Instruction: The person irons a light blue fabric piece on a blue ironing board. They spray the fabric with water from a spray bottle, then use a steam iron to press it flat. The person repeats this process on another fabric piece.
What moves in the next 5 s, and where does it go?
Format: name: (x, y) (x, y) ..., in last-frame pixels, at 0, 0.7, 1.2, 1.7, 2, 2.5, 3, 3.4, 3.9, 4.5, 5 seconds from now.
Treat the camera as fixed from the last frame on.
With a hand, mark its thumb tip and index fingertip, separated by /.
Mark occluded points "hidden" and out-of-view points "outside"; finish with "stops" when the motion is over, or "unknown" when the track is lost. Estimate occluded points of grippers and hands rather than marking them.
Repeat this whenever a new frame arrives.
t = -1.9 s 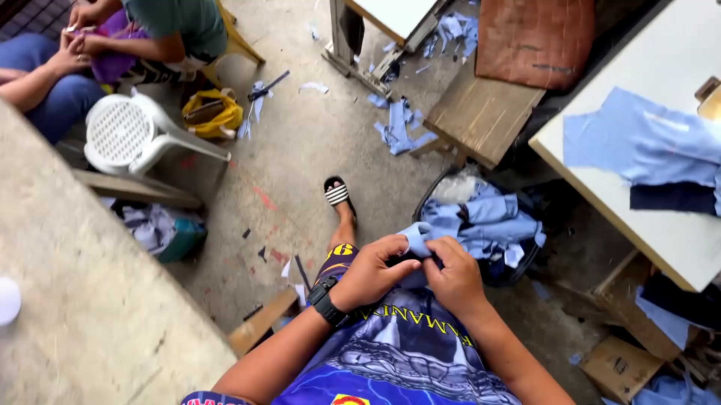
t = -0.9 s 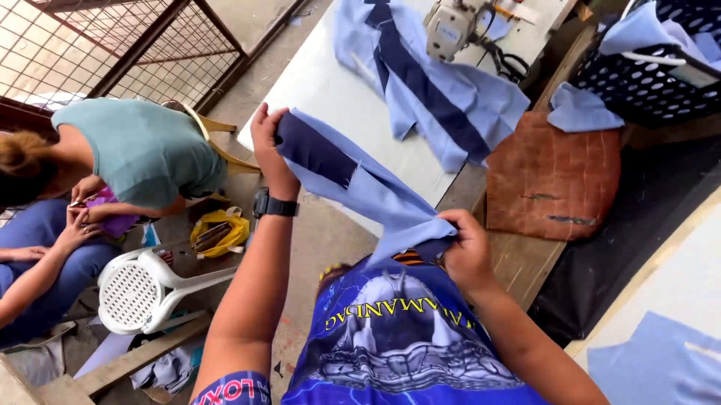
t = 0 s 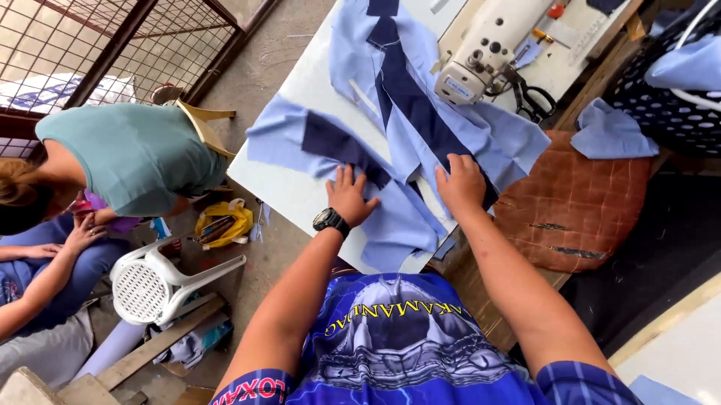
light blue fabric piece with navy band: (347, 169) (342, 136) (334, 149) (334, 149) (334, 149) (334, 149) (334, 149) (334, 149) hidden hidden hidden
light blue and navy fabric piece: (434, 133) (428, 132) (416, 132) (360, 195) (304, 240) (328, 228) (352, 219) (355, 289) (377, 387) outside outside
light blue and navy fabric piece: (383, 34) (383, 34) (383, 34) (383, 34) (391, 89) (373, 158) (425, 334) outside outside outside outside
left hand: (377, 200)/(364, 176) (386, 184)/(378, 168) (399, 178)/(401, 179) (332, 204)/(336, 201) (278, 229)/(292, 231) (311, 227)/(317, 238) (342, 223)/(339, 233) (367, 304)/(360, 311) outside outside outside
right hand: (440, 169)/(451, 157) (440, 174)/(446, 169) (427, 177)/(429, 175) (389, 198)/(389, 196) (415, 137)/(427, 130) (406, 199)/(408, 197) (438, 334)/(442, 323) outside outside outside outside

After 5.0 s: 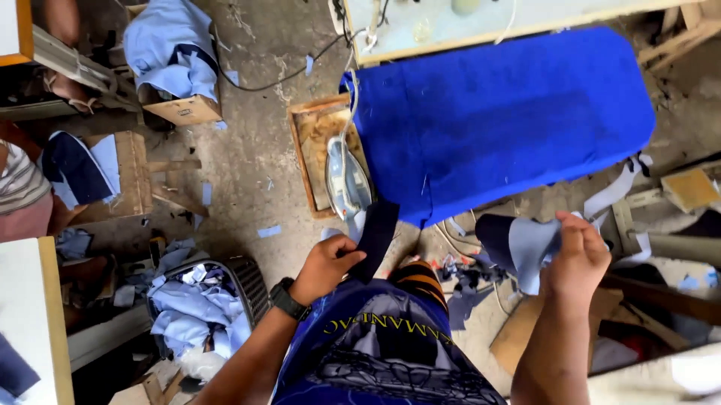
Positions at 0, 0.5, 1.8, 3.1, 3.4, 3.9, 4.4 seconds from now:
light blue and navy fabric piece: (375, 234) (390, 216) (451, 389) outside outside outside hidden
light blue and navy fabric piece: (524, 245) (500, 20) (458, 127) outside (687, 240) (592, 324) (593, 176)
left hand: (362, 252)/(350, 260) (393, 209)/(398, 216) outside (581, 201)/(578, 193) (557, 207)/(553, 200) (484, 256)/(484, 244) (539, 207)/(533, 200)
right hand: (574, 222)/(557, 216) (480, 58)/(472, 53) (450, 108)/(447, 99) (600, 194)/(586, 200) (570, 184)/(555, 194) (518, 251)/(500, 244) (545, 180)/(536, 179)

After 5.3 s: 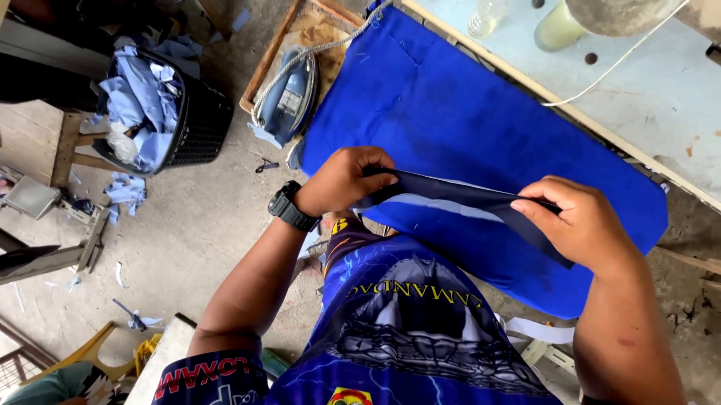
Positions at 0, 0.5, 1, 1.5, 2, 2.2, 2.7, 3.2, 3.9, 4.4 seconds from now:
light blue and navy fabric piece: (456, 199) (464, 136) (431, 189) (430, 212) (432, 201) (444, 230) (452, 208) (456, 201) (458, 204) (475, 220)
left hand: (395, 179)/(390, 179) (383, 152)/(382, 157) (433, 192)/(448, 153) (436, 205)/(430, 199) (380, 180)/(379, 177) (383, 191)/(385, 193) (410, 157)/(411, 157) (408, 147)/(405, 148) (410, 152)/(409, 133) (451, 205)/(466, 175)
right hand: (518, 204)/(519, 204) (545, 134)/(541, 126) (440, 189)/(441, 179) (436, 208)/(442, 191) (481, 224)/(481, 213) (509, 256)/(500, 247) (510, 209)/(513, 207) (524, 208)/(528, 202) (515, 252)/(532, 246) (570, 254)/(581, 248)

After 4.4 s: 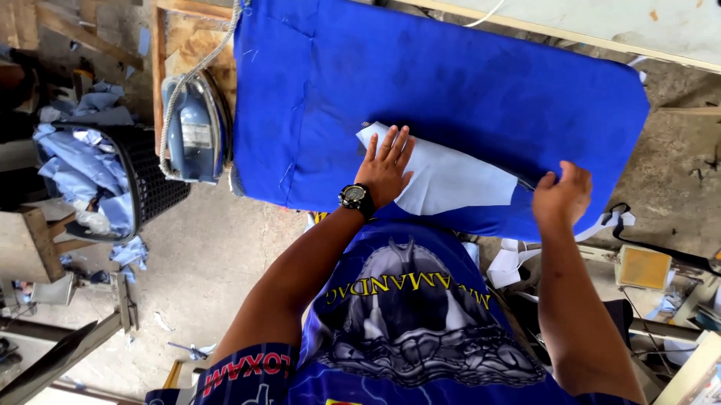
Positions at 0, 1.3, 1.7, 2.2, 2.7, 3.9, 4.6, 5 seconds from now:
light blue and navy fabric piece: (442, 178) (435, 207) (414, 169) (421, 168) (413, 165) (417, 168) (391, 182) (391, 182)
spray bottle with green and white nozzle: outside outside outside outside outside outside outside (458, 40)
left hand: (410, 173)/(413, 138) (380, 183)/(376, 181) (345, 132)/(344, 132) (412, 173)/(405, 132) (408, 166)/(398, 129) (374, 152)/(356, 115) (322, 262)/(292, 253) (337, 257)/(315, 245)
right hand: (553, 176)/(562, 166) (482, 206)/(476, 204) (487, 151)/(486, 149) (506, 158)/(520, 136) (413, 177)/(432, 140) (450, 175)/(478, 145) outside outside

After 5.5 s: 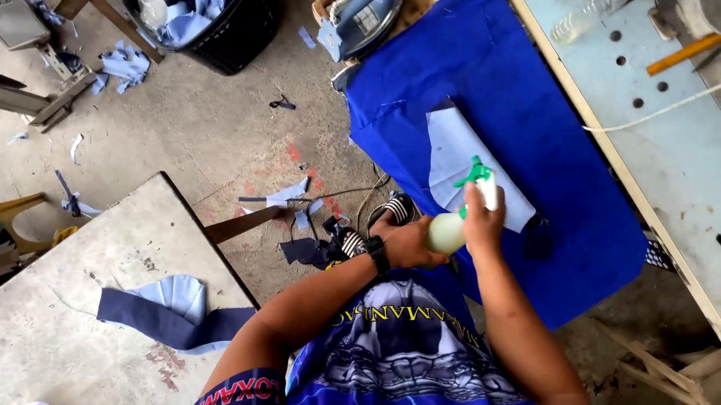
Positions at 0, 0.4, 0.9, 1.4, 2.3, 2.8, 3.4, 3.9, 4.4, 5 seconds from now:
spray bottle with green and white nozzle: (460, 219) (466, 216) (482, 201) (483, 200) (500, 216) (507, 220) (525, 250) (552, 276) (541, 275) (538, 269)
left hand: (453, 266)/(436, 220) (464, 259)/(447, 222) (499, 232)/(467, 209) (497, 223)/(467, 200) (512, 239)/(484, 217) (523, 244)/(491, 225) (484, 221)/(467, 202) (488, 228)/(477, 207) (484, 225)/(489, 198) (481, 218)/(485, 189)
right hand: (470, 185)/(476, 189) (461, 185)/(468, 183) (472, 175)/(479, 174) (477, 163)/(482, 163) (494, 179)/(495, 183) (496, 186)/(500, 192) (519, 211)/(520, 217) (533, 235)/(539, 230) (536, 233)/(536, 240) (532, 226)/(531, 238)

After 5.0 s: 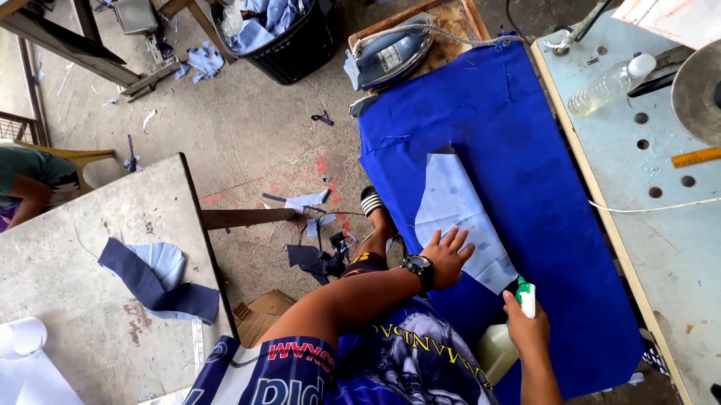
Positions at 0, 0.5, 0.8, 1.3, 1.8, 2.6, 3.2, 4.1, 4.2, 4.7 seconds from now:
spray bottle with green and white nozzle: (504, 340) (498, 326) (493, 315) (468, 262) (450, 196) (617, 133) (623, 120) (629, 114) stops
blue steam iron: (391, 56) (391, 56) (391, 56) (391, 56) (391, 56) (391, 56) (392, 52) (423, 75) (432, 108) (457, 210)
left hand: (462, 271)/(473, 244) (447, 263)/(455, 232) (438, 250)/(436, 217) (377, 242)/(363, 224) (338, 198)/(326, 189) (348, 61)/(331, 40) (403, 43)/(403, 46) (450, 49)/(434, 75) (451, 77)/(436, 101) (481, 213)/(467, 218)
right hand: (508, 294)/(506, 306) (496, 281)/(500, 288) (491, 270)/(499, 275) (466, 217)/(473, 224) (460, 163)/(475, 158) (667, 126)/(650, 137) (685, 116)/outside (505, 197)/(511, 194) (490, 184)/(493, 177) (488, 202)/(487, 195)

